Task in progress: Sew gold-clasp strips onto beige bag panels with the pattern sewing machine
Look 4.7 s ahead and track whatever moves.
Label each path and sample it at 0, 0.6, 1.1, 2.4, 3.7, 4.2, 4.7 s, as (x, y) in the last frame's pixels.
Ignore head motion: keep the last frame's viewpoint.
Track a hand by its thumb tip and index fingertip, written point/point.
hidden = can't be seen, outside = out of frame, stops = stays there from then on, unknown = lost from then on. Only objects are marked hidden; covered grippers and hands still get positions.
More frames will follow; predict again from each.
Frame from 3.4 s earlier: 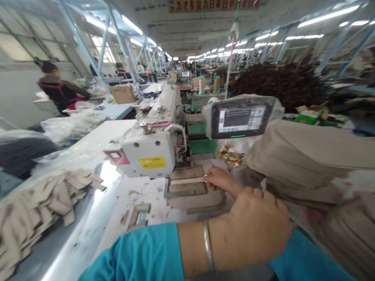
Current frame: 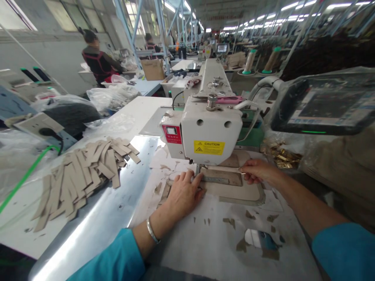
beige bag panel with gold-clasp strip: (230, 177) (234, 176) (243, 177) (267, 238) stops
left hand: (201, 191)/(202, 174) (201, 202)/(203, 189) (201, 215)/(204, 209) (233, 230)/(233, 231) (231, 226)/(231, 223) (236, 225)/(235, 221) (233, 223)/(235, 220)
right hand: (239, 170)/(243, 171) (244, 170)/(248, 173) (258, 169)/(261, 170) (276, 227)/(288, 226) stops

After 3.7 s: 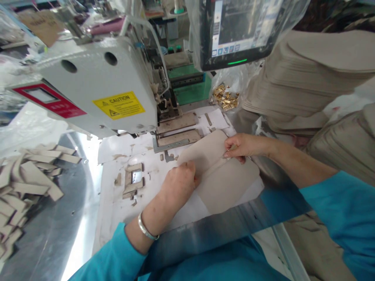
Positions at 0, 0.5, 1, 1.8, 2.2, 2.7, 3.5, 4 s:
beige bag panel with gold-clasp strip: (216, 170) (217, 170) (216, 170) (218, 169) (217, 170) (217, 170) (226, 169) (228, 170)
left hand: (190, 176)/(191, 173) (194, 173)/(194, 171) (192, 173)/(194, 170) (195, 174)/(197, 171) (179, 172)/(182, 173) (174, 178)/(176, 181) (206, 223)/(215, 227) (217, 231)/(226, 236)
right hand: (222, 160)/(231, 154) (221, 159)/(232, 154) (222, 159)/(231, 154) (222, 159)/(232, 154) (221, 159)/(232, 154) (221, 159)/(231, 154) (225, 146)/(228, 142) (223, 144)/(226, 141)

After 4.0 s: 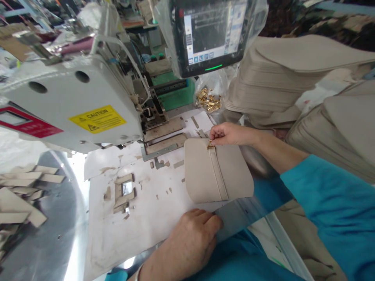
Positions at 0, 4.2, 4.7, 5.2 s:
stack of beige bag panels: (337, 125) outside outside (248, 217)
left hand: (212, 232)/(220, 235) outside/(353, 141) (346, 185)/(335, 152) (208, 231)/(200, 199)

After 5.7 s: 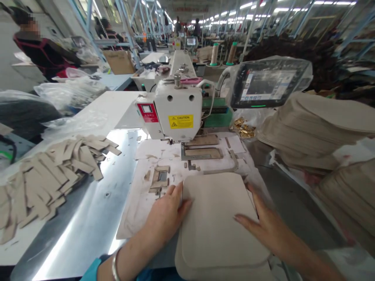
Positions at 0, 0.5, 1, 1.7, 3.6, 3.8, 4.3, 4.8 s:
stack of beige bag panels: (219, 222) (218, 225) (212, 220) (241, 180) (225, 217) (234, 201) (221, 211) (224, 228)
left hand: (187, 200)/(184, 187) (189, 196)/(186, 180) (211, 213)/(207, 204) (233, 189)/(197, 123) (226, 200)/(219, 192) (229, 204)/(231, 189) (206, 191)/(204, 181) (194, 205)/(195, 196)
right hand: (238, 214)/(245, 184) (241, 214)/(246, 188) (240, 224)/(239, 178) (325, 209)/(315, 187) (329, 192)/(347, 160) (268, 200)/(266, 183) (252, 197)/(244, 187) (250, 219)/(253, 191)

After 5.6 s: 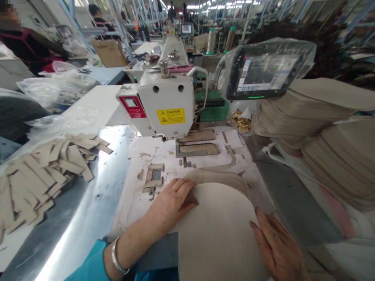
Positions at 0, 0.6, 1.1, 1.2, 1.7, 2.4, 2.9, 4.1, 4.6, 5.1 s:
stack of beige bag panels: (221, 230) (211, 222) (218, 208) stops
plain beige bag panel: (223, 233) (277, 192) (216, 147) (212, 147) (202, 150) stops
gold clasp: hidden hidden hidden hidden hidden hidden hidden (243, 130) (231, 134) (218, 139)
left hand: (193, 201)/(196, 186) (217, 260)/(231, 225) (197, 188)/(206, 179) (194, 184)/(200, 172) (187, 176)/(188, 166) (197, 188)/(193, 169) (199, 181)/(197, 168) (196, 180)/(196, 169) (162, 176)/(165, 171) unknown
right hand: (258, 228)/(259, 212) (301, 182)/(289, 178) (234, 139)/(233, 140) (224, 139)/(224, 142) (227, 163)/(219, 153) (235, 173)/(223, 161) (229, 174)/(220, 162) (243, 137)/(237, 138) unknown

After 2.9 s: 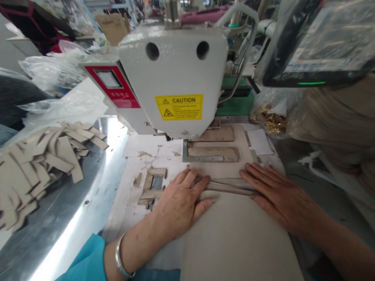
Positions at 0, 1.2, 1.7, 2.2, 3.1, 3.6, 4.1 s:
plain beige bag panel: (220, 155) (230, 161) stops
gold clasp: hidden (280, 132) (264, 137) (244, 144) (239, 144) (237, 144) (232, 143)
left hand: (213, 201)/(210, 179) (208, 198)/(209, 181) (162, 191)/(167, 182) unknown
right hand: (254, 193)/(241, 174) (278, 143)/(268, 141) unknown

